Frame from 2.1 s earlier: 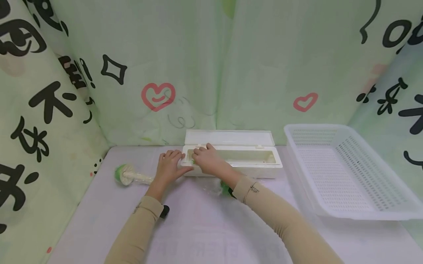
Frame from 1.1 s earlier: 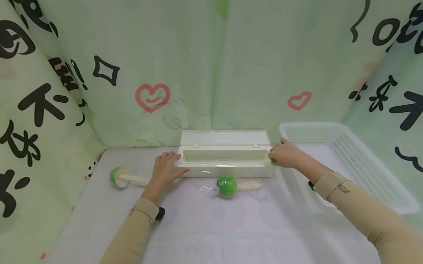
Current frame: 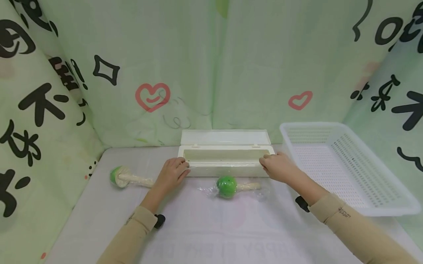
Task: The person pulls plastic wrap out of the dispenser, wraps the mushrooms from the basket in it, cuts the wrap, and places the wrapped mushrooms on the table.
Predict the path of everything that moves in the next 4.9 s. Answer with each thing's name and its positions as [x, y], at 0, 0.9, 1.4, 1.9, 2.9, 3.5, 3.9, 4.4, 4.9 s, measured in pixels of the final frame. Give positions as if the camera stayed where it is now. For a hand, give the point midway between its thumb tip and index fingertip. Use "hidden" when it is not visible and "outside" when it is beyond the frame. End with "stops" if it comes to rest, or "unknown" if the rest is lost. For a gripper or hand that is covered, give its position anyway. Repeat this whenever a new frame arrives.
green-capped mushroom in clear plastic wrap: [233, 187] [233, 190] [235, 192] [235, 191] [231, 190] [231, 188] [233, 188] [233, 189] [223, 190]
left hand: [195, 167] [196, 183] [205, 194] [211, 196] [216, 195] [225, 188] [234, 190] [235, 189] [225, 189]
right hand: [271, 168] [277, 192] [270, 201] [262, 191] [244, 187] [244, 187] [244, 188] [245, 188] [246, 191]

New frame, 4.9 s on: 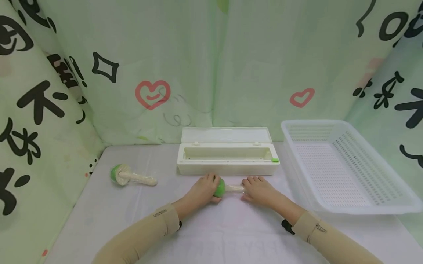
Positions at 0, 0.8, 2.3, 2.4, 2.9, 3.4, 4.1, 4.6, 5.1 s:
green-capped mushroom in clear plastic wrap: [224, 188] [218, 185] [219, 187] [218, 186] [219, 185] [215, 183] [216, 194] stops
left hand: [225, 187] [220, 186] [221, 186] [221, 185] [220, 183] [215, 182] [217, 191] [217, 192] [220, 194]
right hand: [247, 189] [244, 180] [241, 179] [241, 179] [242, 181] [247, 178] [248, 194] [240, 196] [232, 196]

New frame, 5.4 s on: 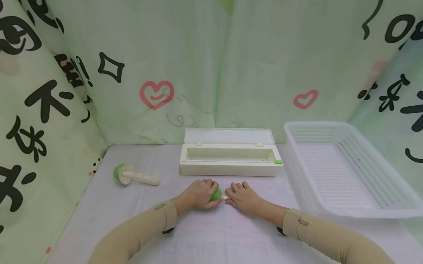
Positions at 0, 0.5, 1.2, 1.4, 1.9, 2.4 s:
green-capped mushroom in clear plastic wrap: [219, 195] [219, 194] [217, 195] [212, 193] [148, 187] hidden
left hand: [222, 192] [221, 189] [215, 190] [210, 189] [148, 183] unknown
right hand: [233, 196] [233, 196] [245, 195] [239, 193] [183, 188] unknown

